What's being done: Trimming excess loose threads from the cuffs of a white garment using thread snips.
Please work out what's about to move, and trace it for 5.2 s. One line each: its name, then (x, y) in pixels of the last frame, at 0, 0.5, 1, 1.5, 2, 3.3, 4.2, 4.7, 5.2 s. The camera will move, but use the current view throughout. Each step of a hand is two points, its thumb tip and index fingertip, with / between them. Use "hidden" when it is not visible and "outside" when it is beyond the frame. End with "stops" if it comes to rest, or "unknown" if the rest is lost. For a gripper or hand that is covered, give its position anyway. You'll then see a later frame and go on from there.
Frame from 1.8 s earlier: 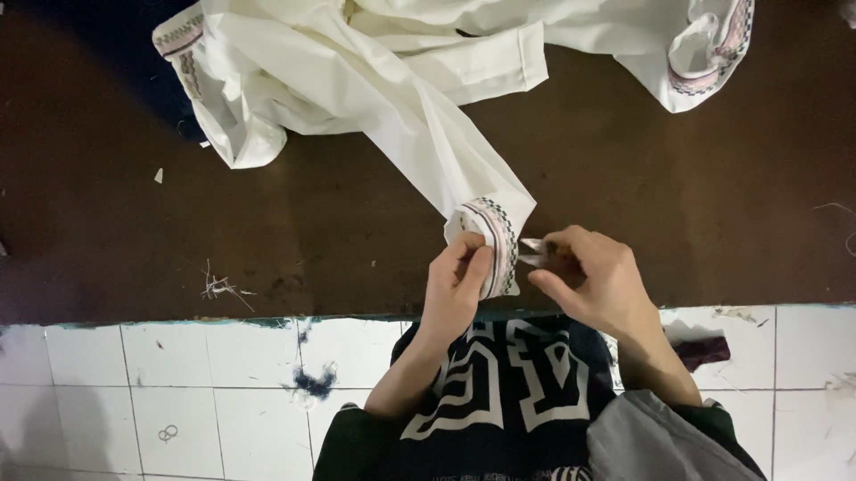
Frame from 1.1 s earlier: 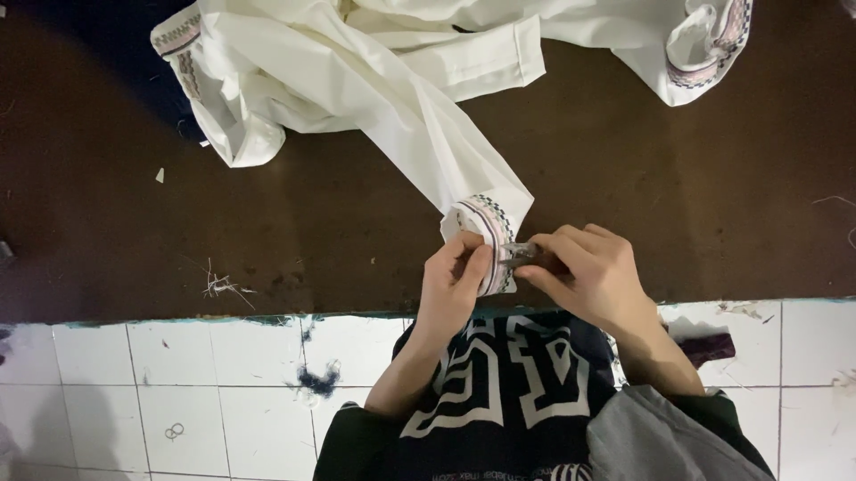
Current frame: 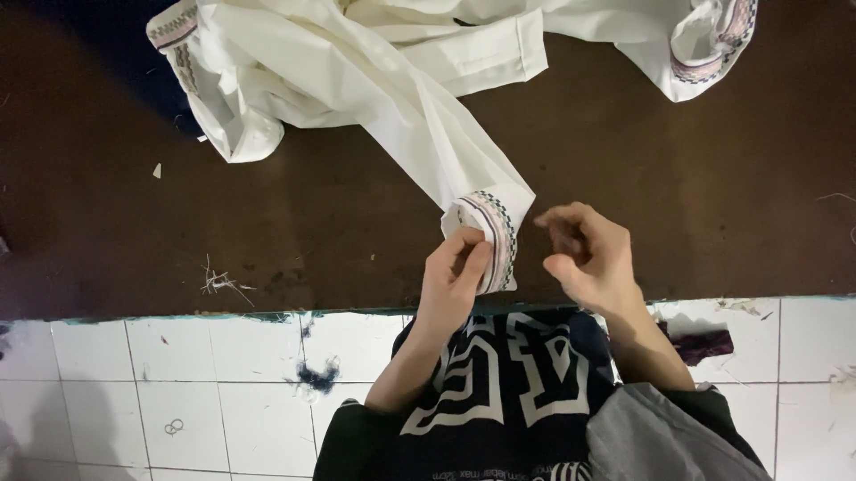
metal thread snips: (567, 238) (628, 222) (562, 268) (632, 268) (609, 273) (555, 273) (538, 337) (559, 282) (531, 276)
left hand: (484, 246)/(495, 259) (460, 234)/(471, 250) (463, 236)/(477, 234) (431, 242)/(435, 226) (476, 243)/(482, 234) (518, 252)/(526, 262) (467, 208)/(485, 206) (497, 239)/(503, 217) (506, 247)/(512, 249)
right hand: (536, 249)/(541, 224) (577, 205)/(562, 215) (520, 260)/(517, 255) (591, 270)/(589, 279) (564, 299)/(591, 219) (536, 267)/(540, 263) (522, 317)/(532, 326) (535, 293)/(533, 263) (530, 271)/(534, 264)

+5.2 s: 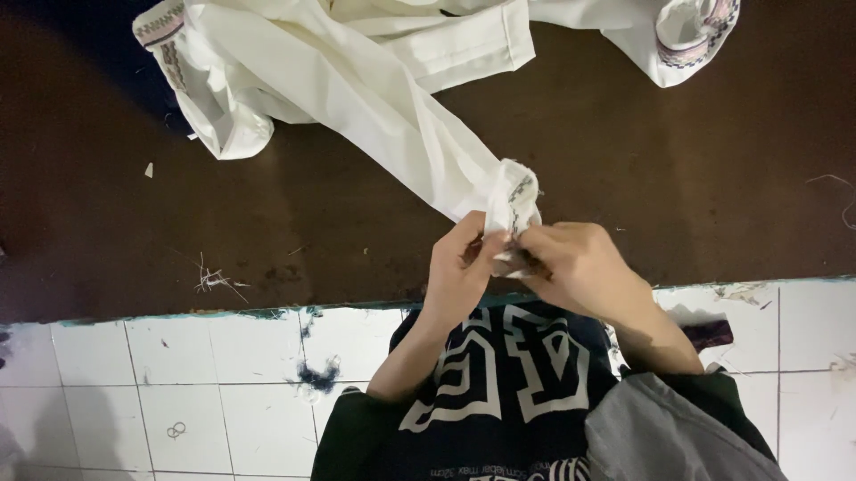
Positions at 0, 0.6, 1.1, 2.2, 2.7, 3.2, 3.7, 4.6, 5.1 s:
white garment with embroidered cuffs: (395, 67) (398, 62) (397, 61) (391, 56) (383, 45) (389, 41) (396, 45) (389, 51) (389, 50)
metal thread snips: (523, 265) (557, 318) (493, 302) (511, 282) (517, 324) (498, 319) (539, 213) (543, 247) (539, 229)
left hand: (496, 236)/(503, 238) (464, 199)/(491, 210) (466, 203)/(461, 180) (494, 232)/(495, 238) (452, 170)/(456, 151) (490, 196)/(455, 145) (499, 211)/(474, 173) (484, 189)/(486, 170) (498, 209)/(498, 214)
right hand: (522, 260)/(525, 253) (518, 278)/(522, 281) (508, 298)/(483, 287) (525, 260)/(516, 267) (497, 309)/(501, 306) (515, 311)/(504, 308) (530, 215)/(518, 202) (533, 228)/(528, 230) (519, 234)/(533, 219)

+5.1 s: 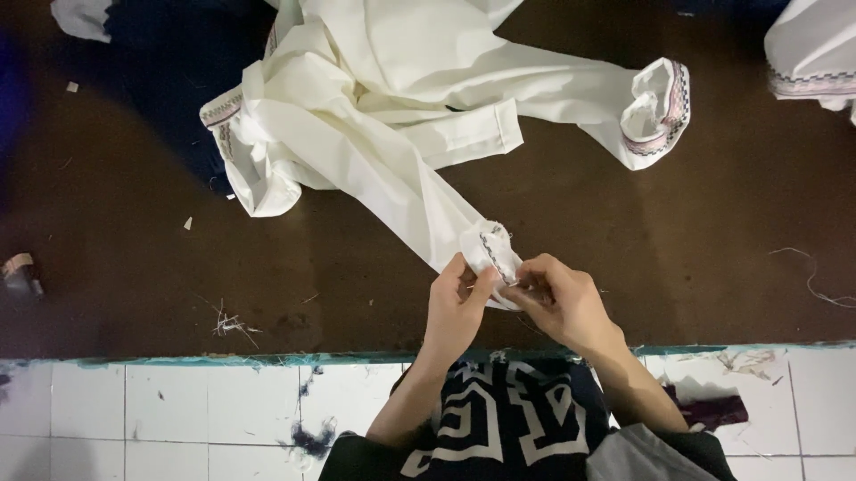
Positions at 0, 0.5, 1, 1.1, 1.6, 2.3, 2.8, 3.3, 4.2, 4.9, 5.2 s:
metal thread snips: (530, 287) (513, 305) (536, 304) (594, 316) (500, 365) (517, 272) (503, 282) (620, 303) (624, 281) (608, 272) (613, 265)
left hand: (491, 268)/(492, 272) (483, 270)/(478, 285) (450, 252)/(466, 242) (420, 243)/(442, 230) (417, 242)/(431, 222) (446, 276)/(445, 269) (480, 326)/(467, 319) (454, 323)/(468, 309) (494, 294)/(479, 256) (473, 289)/(452, 252) (448, 287)/(445, 277)
right hand: (513, 292)/(524, 279) (511, 297)/(506, 291) (518, 278)/(513, 298) (538, 284)/(530, 318) (503, 370)/(502, 356) (497, 280)/(506, 255) (485, 301)/(478, 250) (573, 297)/(578, 285) (571, 288)/(587, 252) (565, 268)/(570, 258) (571, 265)/(572, 255)

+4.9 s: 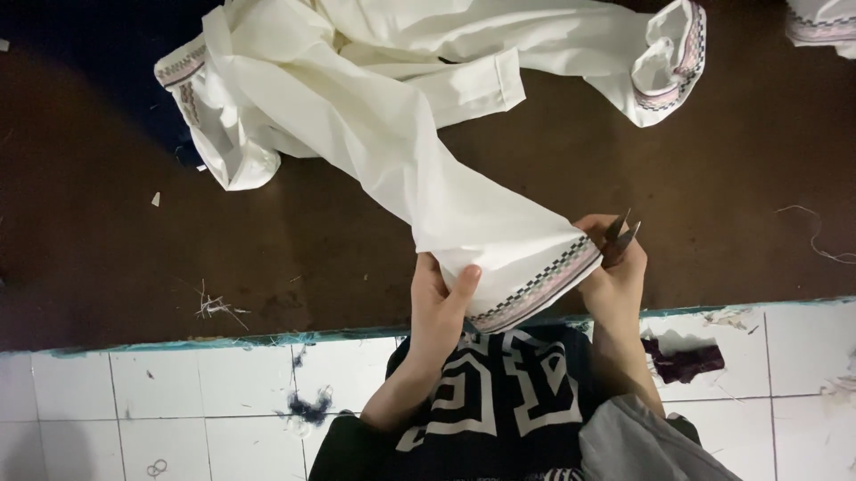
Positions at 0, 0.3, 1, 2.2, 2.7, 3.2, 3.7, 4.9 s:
metal thread snips: (617, 240) (621, 233) (580, 272) (560, 290) (551, 299) (537, 298) (547, 300) (557, 308)
left hand: (477, 265)/(452, 225) (451, 263)/(446, 253) (419, 242)/(421, 236) (481, 281)/(476, 242) (489, 284)/(497, 266) (489, 291)/(496, 274) (491, 286)/(492, 250) (490, 285)/(498, 251)
right hand: (570, 238)/(576, 227) (577, 234)/(577, 223) (533, 295)/(537, 261) (512, 293)/(530, 257) (533, 311)/(561, 282) (520, 308)/(542, 290) (528, 308)/(547, 290) (541, 300)/(539, 281)

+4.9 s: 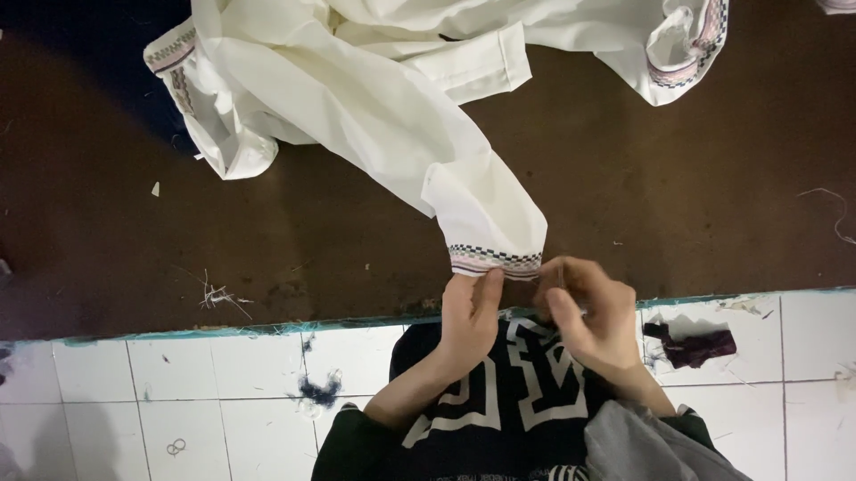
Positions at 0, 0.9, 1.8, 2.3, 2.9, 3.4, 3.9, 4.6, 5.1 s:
metal thread snips: (562, 297) (563, 290) (548, 282) (575, 283) (569, 278) (558, 257) (549, 245) (560, 287) (576, 296)
left hand: (493, 273)/(501, 239) (482, 270)/(479, 232) (499, 267)/(503, 308) (501, 271)/(506, 307) (466, 281)/(477, 239) (528, 320)/(505, 258) (505, 300)/(505, 275) (493, 300)/(484, 261) (461, 288)/(461, 252)
right hand: (546, 289)/(544, 270) (544, 270)/(538, 270) (530, 289)/(551, 279) (559, 288)/(575, 260) (552, 258)/(557, 258) (547, 245)/(552, 253) (527, 245)/(538, 241) (532, 269)/(545, 278) (544, 266)/(558, 287)

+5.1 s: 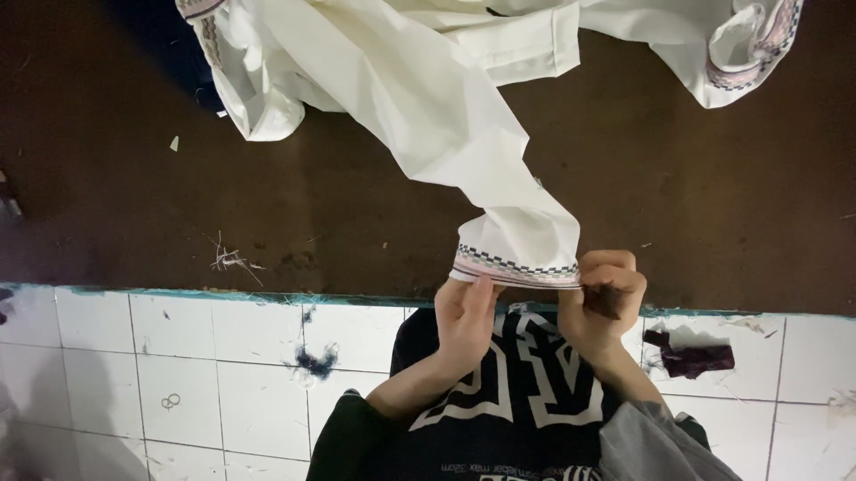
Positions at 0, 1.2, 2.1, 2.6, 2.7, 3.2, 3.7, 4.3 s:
metal thread snips: (602, 298) (598, 250) (596, 309) (524, 294) (526, 295) (522, 290) (527, 286) (534, 293)
left hand: (484, 278)/(488, 241) (476, 270)/(471, 218) (508, 282)/(492, 252) (511, 281)/(502, 239) (511, 279)/(503, 238) (457, 252)/(453, 224) (452, 245)/(448, 216) (510, 267)/(505, 224)
right hand: (571, 264)/(584, 287) (567, 241)/(575, 248) (563, 308)/(567, 268) (520, 315)/(526, 271) (520, 315)/(525, 272) (516, 312)/(522, 268) (515, 299)/(532, 271) (523, 308)/(532, 286)

